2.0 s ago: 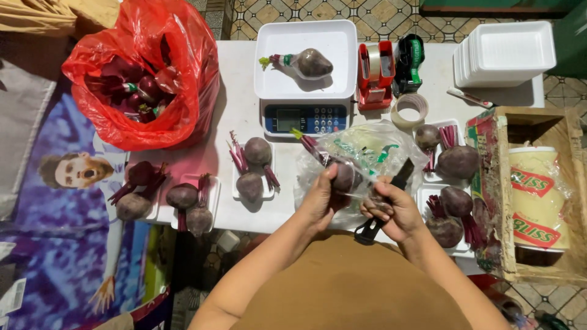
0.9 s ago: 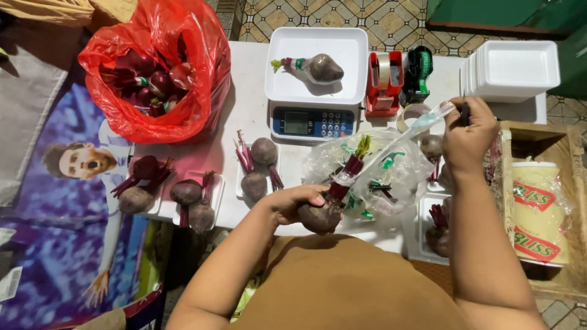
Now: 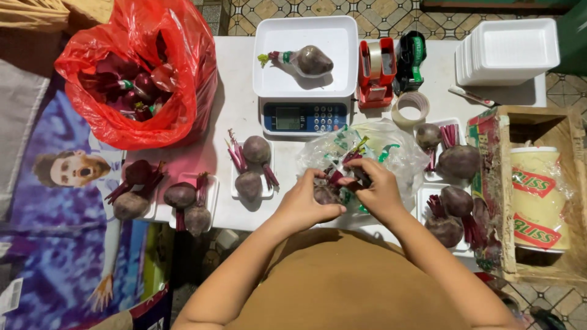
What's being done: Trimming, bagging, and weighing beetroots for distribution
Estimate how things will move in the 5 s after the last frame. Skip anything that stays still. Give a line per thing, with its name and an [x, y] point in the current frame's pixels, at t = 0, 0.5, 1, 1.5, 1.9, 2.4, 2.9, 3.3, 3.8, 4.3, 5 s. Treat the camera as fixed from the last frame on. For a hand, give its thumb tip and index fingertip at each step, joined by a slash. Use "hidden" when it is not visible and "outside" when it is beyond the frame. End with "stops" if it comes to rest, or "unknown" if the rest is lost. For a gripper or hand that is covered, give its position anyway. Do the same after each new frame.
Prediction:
small round beetroot with stems: [324, 191] [322, 191] [300, 193] [303, 194] [263, 178] [272, 182] [279, 79] [287, 74] [290, 68] stops
large tapered beetroot with stems: [312, 61] [312, 61] [312, 61] [312, 61] [312, 61] [312, 61] [312, 61] [312, 61] [317, 59] [316, 23] [322, 135]
black knife: [361, 177] [385, 162] [417, 158] [367, 167] [406, 146] [384, 171] [421, 196] [434, 208] [439, 203] [442, 212] [392, 186]
clear plastic wrap piece: [303, 60] [303, 60] [303, 60] [303, 60] [303, 60] [303, 60] [303, 60] [303, 60] [307, 42] [311, 21] [332, 128]
left hand: [344, 213]/[324, 178] [340, 216]/[318, 181] [304, 213]/[297, 173] [297, 216]/[306, 175] [274, 196]/[258, 157] [274, 179]/[273, 163] [288, 105]/[288, 61] [290, 103]/[303, 58] [325, 72]/[321, 37] [330, 39]/[317, 7] [312, 140]/[326, 130]
right hand: [341, 179]/[345, 165] [392, 165]/[385, 158] [403, 166]/[397, 149] [376, 174]/[354, 165] [411, 158]/[392, 137] [381, 181]/[381, 169] [408, 194]/[406, 181] [421, 202]/[421, 192] [423, 196]/[427, 185] [430, 206]/[433, 195] [370, 185]/[367, 170]

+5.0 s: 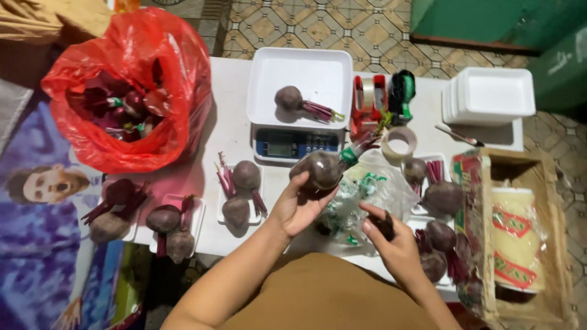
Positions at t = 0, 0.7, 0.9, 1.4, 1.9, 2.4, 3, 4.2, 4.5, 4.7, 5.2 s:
large tapered beetroot with stems: [318, 171] [331, 222] [319, 222] [317, 227] [337, 226] [342, 228] [344, 235] [344, 240] [337, 236] [337, 234] [314, 238]
black knife: [385, 225] [366, 233] [376, 225] [371, 227] [372, 219] [371, 219] [371, 225] [375, 229] [376, 225] [370, 217] [417, 202]
clear plastic wrap piece: [329, 167] [340, 211] [329, 210] [328, 214] [345, 219] [348, 220] [350, 224] [350, 229] [348, 225] [347, 221] [325, 225]
left hand: [308, 176]/[322, 164] [323, 200]/[347, 208] [302, 195]/[338, 207] [295, 201]/[340, 217] [349, 245]/[339, 204] [356, 256]/[335, 199] [336, 246]/[346, 207] [336, 245]/[347, 212] [332, 233]/[344, 212] [334, 230]/[339, 213] [302, 231]/[320, 216]
right hand: [364, 224]/[361, 207] [368, 234]/[356, 194] [370, 229]/[367, 195] [366, 230]/[357, 204] [377, 226]/[365, 201] [374, 227]/[366, 202] [375, 229]/[365, 202] [373, 230]/[366, 206] [371, 222]/[365, 203] [368, 220]/[368, 197] [414, 212]/[415, 188]

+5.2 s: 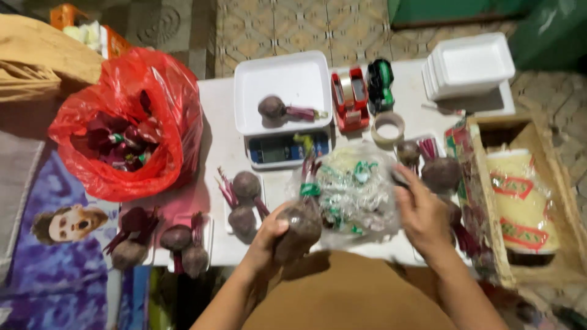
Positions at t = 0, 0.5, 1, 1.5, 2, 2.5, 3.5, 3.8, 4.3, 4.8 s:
large tapered beetroot with stems: [299, 228] [314, 230] [322, 228] [324, 229] [330, 226] [335, 223] [333, 237] [329, 247] [326, 244] [318, 245]
black knife: [402, 180] [352, 211] [351, 208] [352, 208] [356, 203] [359, 201] [361, 203] [390, 183] [368, 201] [360, 212]
clear plastic wrap piece: [304, 213] [321, 215] [327, 213] [329, 214] [334, 211] [335, 210] [337, 223] [332, 234] [330, 230] [320, 231]
left hand: [288, 224]/[308, 208] [299, 224]/[317, 201] [310, 223]/[330, 205] [312, 225]/[332, 205] [327, 228]/[331, 205] [336, 230]/[331, 205] [320, 239]/[337, 215] [311, 255]/[329, 221] [307, 244]/[335, 221] [294, 238]/[344, 235]
right hand: [399, 190]/[398, 167] [356, 221]/[345, 194] [356, 218]/[348, 191] [358, 218]/[348, 192] [359, 209]/[352, 186] [357, 204]/[353, 182] [367, 216]/[359, 197] [377, 180]/[375, 186] [349, 199]/[351, 206] [358, 201]/[341, 196]

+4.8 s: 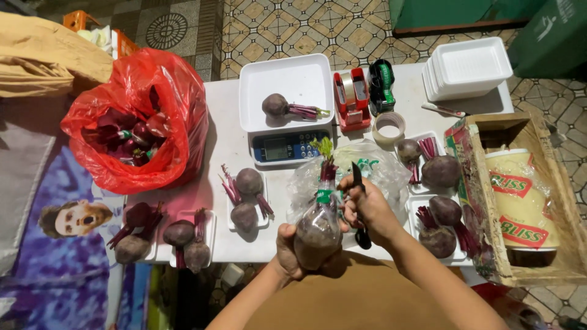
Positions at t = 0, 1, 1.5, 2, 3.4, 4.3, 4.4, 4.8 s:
large tapered beetroot with stems: [317, 235] [322, 211] [321, 216] [316, 219] [321, 217] [326, 232] [328, 233] [333, 237]
black knife: [360, 204] [363, 197] [361, 187] [365, 200] [365, 201] [375, 205] stops
clear plastic wrap piece: [320, 221] [326, 201] [324, 204] [319, 197] [325, 207] [338, 215] [340, 216] [343, 212]
left hand: [295, 228]/[343, 226] [308, 207]/[306, 190] [328, 218]/[329, 204] [300, 209]/[334, 213] [343, 237]/[316, 191] [321, 217]/[329, 199] [321, 218]/[330, 201] [328, 223]/[334, 203]
right hand: [357, 191]/[341, 189] [349, 183]/[347, 196] [343, 184]/[344, 191] [346, 195]/[346, 206] [355, 201]/[357, 205] [366, 179]/[363, 185] [365, 178]/[365, 185] [372, 172]/[370, 182]

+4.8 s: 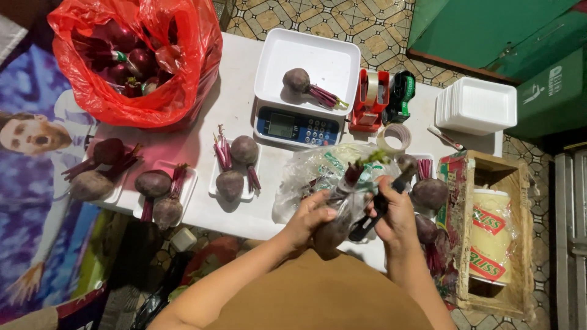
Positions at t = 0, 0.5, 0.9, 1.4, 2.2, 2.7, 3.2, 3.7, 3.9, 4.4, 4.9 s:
large tapered beetroot with stems: [333, 227] [322, 209] [325, 209] [307, 201] [308, 199] [315, 206] [318, 211] [292, 184] [303, 188] [325, 197] [319, 206]
black knife: [382, 204] [385, 198] [377, 210] [412, 197] [358, 182] [369, 180] [415, 154] [416, 180] [419, 192] [371, 187] [334, 211]
clear plastic wrap piece: [348, 205] [343, 216] [346, 219] [328, 204] [310, 184] [319, 185] [342, 191] [337, 163] [324, 179] [331, 187] [322, 190]
left hand: [333, 213]/[341, 195] [332, 227]/[343, 201] [331, 216]/[345, 204] [309, 214]/[319, 189] [324, 211]/[304, 177] [326, 197]/[318, 177] [335, 207]/[327, 189] [278, 165]/[308, 167] [300, 183]/[311, 164] [328, 202]/[328, 173] [320, 213]/[319, 184]
right hand: [386, 174]/[378, 184] [374, 204]/[359, 199] [360, 219]/[354, 210] [388, 191]/[395, 187] [346, 186]/[345, 172] [355, 168]/[352, 172] [380, 155]/[387, 154] [419, 153]/[413, 158] [418, 168]/[418, 169] [346, 186]/[352, 173] [345, 225]/[320, 198]

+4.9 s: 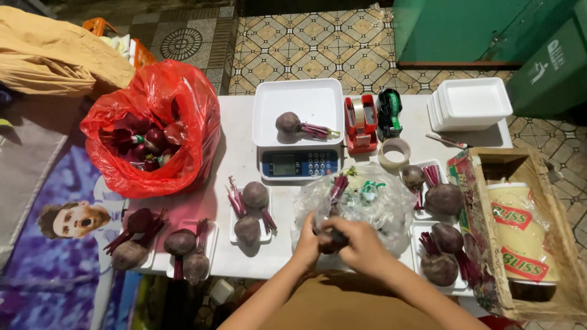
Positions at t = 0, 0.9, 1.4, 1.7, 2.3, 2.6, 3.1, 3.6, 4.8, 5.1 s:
large tapered beetroot with stems: [328, 234] [330, 212] [369, 214] [422, 223] [382, 222] [378, 226] [347, 218] [355, 218] [338, 221] [338, 224]
black knife: [338, 237] [400, 224] [394, 232] [443, 247] [404, 239] [403, 246] [370, 228] [383, 238] [374, 223] [376, 223]
clear plastic wrap piece: [325, 218] [318, 198] [313, 192] [349, 214] hidden hidden hidden hidden hidden hidden
clear plastic bag of scraps: [356, 209] [356, 209] [356, 209] [356, 209] [356, 209] [356, 209] [360, 204] [374, 202] stops
left hand: [329, 241]/[324, 212] [328, 211]/[318, 192] [304, 185]/[315, 178] [354, 227]/[344, 212] [355, 207]/[344, 198] [292, 199]/[290, 197] [299, 193]/[300, 196] [290, 200]/[281, 190] [359, 245]/[337, 201] [355, 247]/[338, 205]
right hand: [351, 249]/[322, 227] [377, 215]/[376, 204] [374, 222]/[376, 200] [435, 234]/[430, 219] [395, 225]/[391, 226] [386, 238]/[388, 220] [344, 229]/[356, 202] [360, 235]/[367, 202] [367, 224]/[361, 208] [365, 225]/[361, 209]

